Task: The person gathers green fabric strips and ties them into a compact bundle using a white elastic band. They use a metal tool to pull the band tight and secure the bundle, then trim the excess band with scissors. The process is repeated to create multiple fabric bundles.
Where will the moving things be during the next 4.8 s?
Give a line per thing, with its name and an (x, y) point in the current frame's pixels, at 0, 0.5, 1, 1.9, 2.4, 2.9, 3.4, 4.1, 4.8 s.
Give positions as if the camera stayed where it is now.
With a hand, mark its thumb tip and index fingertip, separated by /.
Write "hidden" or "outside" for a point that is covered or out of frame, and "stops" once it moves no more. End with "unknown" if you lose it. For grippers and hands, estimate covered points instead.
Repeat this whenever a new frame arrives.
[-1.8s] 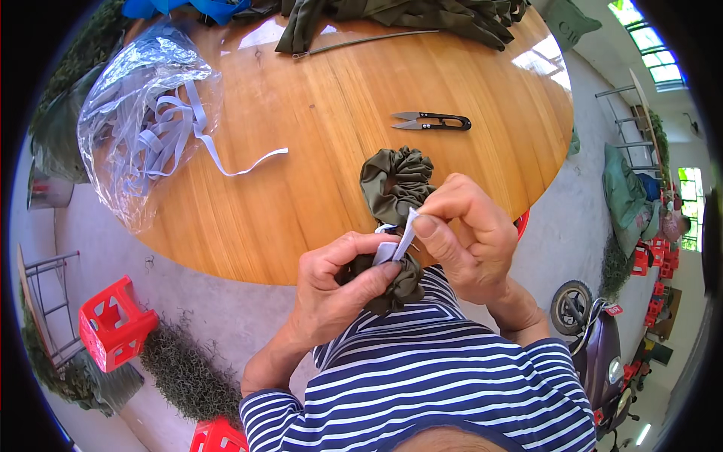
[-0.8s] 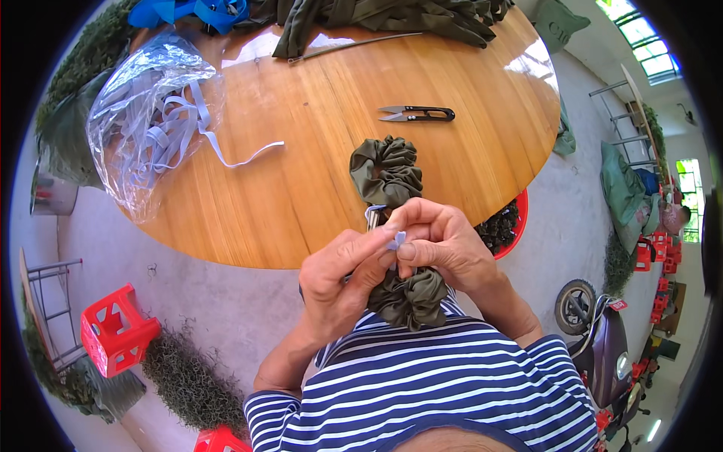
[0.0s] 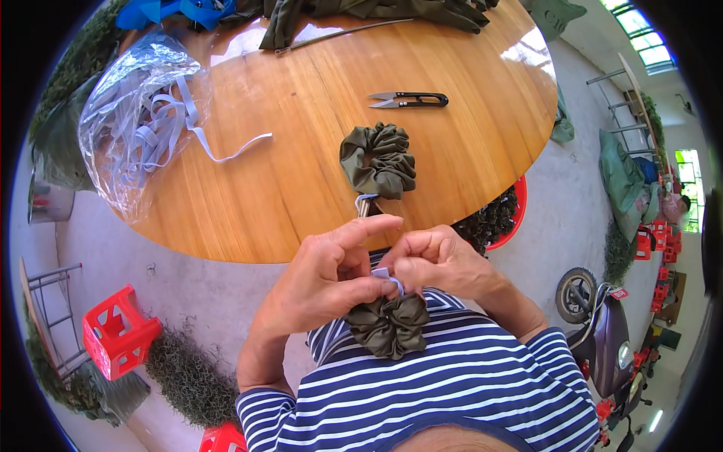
olive green fabric scrunchie: (387, 324) (389, 295) (398, 299) (397, 286) (400, 286) (384, 291) (438, 268) hidden hidden
olive green fabric scrunchie: (377, 160) (377, 160) (377, 160) (377, 160) (377, 160) (377, 160) (377, 160) (376, 159) (360, 188)
black binder clip: (371, 208) (371, 208) (371, 208) (371, 208) (371, 208) (371, 208) (371, 208) (371, 208) (403, 181)
left hand: (384, 289)/(390, 223) (385, 262)/(389, 247) (382, 265)/(384, 257) (388, 270)/(385, 266) (383, 272)/(381, 267) (360, 262)/(360, 265) (432, 294)/(434, 288) (344, 200)/(368, 181) (383, 175)/(391, 148)
right hand: (390, 280)/(385, 274) (402, 248)/(399, 250) (403, 242)/(408, 248) (405, 252)/(403, 246) (401, 254)/(407, 247) (397, 281)/(417, 273) (466, 258)/(463, 259) (401, 242)/(423, 198) (432, 187)/(423, 144)

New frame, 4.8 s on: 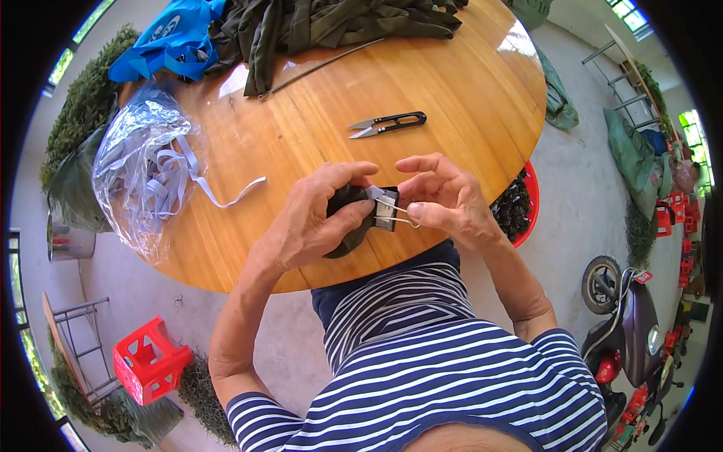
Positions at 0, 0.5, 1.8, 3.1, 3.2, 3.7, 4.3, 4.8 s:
olive green fabric scrunchie: (348, 219) (352, 226) (323, 237) (341, 224) (343, 223) (340, 232) (343, 237) (339, 224)
black binder clip: (385, 208) (377, 186) (349, 159) (317, 91) stops
left hand: (366, 205)/(372, 177) (357, 183)/(356, 187) (325, 209)/(323, 203) (325, 199)/(323, 193) (329, 200)/(326, 194) (304, 190)/(315, 189) (326, 187)/(333, 183) (340, 211)/(336, 205)
right hand: (413, 209)/(403, 168) (396, 170)/(385, 159) (322, 123)/(334, 121) (328, 180)/(322, 181) (328, 178)/(323, 180) (334, 184)/(333, 188) (335, 198)/(341, 204) (345, 187)/(346, 190)

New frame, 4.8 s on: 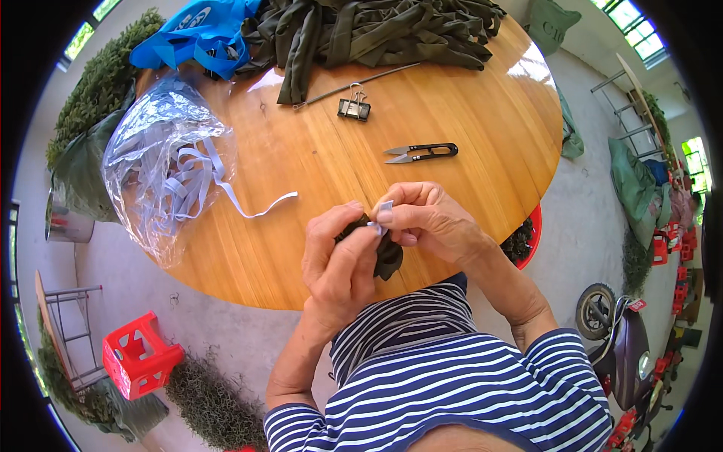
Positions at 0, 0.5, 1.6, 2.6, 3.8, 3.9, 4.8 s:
olive green fabric scrunchie: (377, 249) (397, 258) (377, 248) hidden hidden hidden hidden
black binder clip: (354, 108) (354, 108) (354, 108) (354, 108) (358, 108) (356, 107) (380, 107)
white elastic strip: (236, 205) (236, 205) (236, 205) (236, 205) (242, 198) (242, 192) (246, 184)
left hand: (378, 235)/(377, 230) (389, 244)/(383, 226) (337, 199)/(340, 208) (401, 264)/(401, 264) (332, 102)/(335, 107) (334, 101)/(338, 105) (354, 122)/(358, 132)
right hand: (386, 213)/(385, 215) (397, 232)/(401, 222) (401, 240)/(413, 239) (581, 177)/(580, 175) (356, 82)/(360, 89) (356, 83)/(359, 96) (382, 57)/(378, 97)

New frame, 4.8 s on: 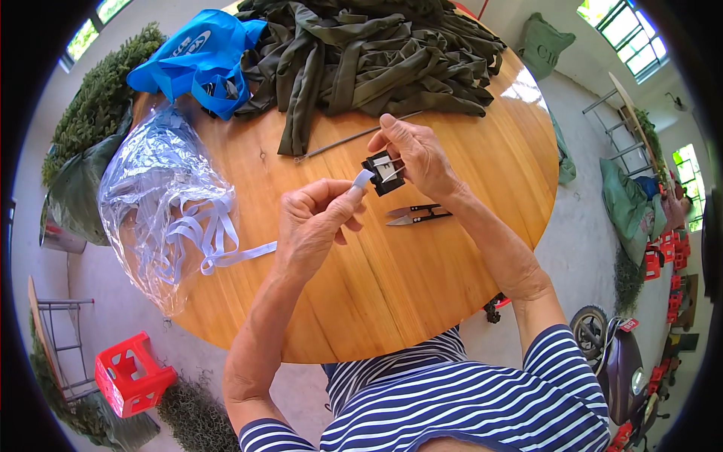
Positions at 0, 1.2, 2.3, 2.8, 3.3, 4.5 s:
black binder clip: (384, 172) (486, 138) (495, 144) stops
white elastic strip: (251, 253) (358, 208) (336, 224) (327, 218) (441, 165) (469, 246)
long thin metal threading rod: (357, 136) (357, 136) (326, 146) (301, 271) (267, 275) (325, 292)
left hand: (357, 187)/(360, 194) (351, 218)/(341, 225) (262, 144)/(283, 141) (289, 190)/(303, 218) (243, 196)/(262, 207) (322, 247)/(324, 220)
right hand: (387, 115)/(381, 154) (484, 108)/(489, 116) (291, 159)/(284, 146) (328, 220)/(333, 209) (444, 172)/(444, 160) (351, 235)/(337, 202)

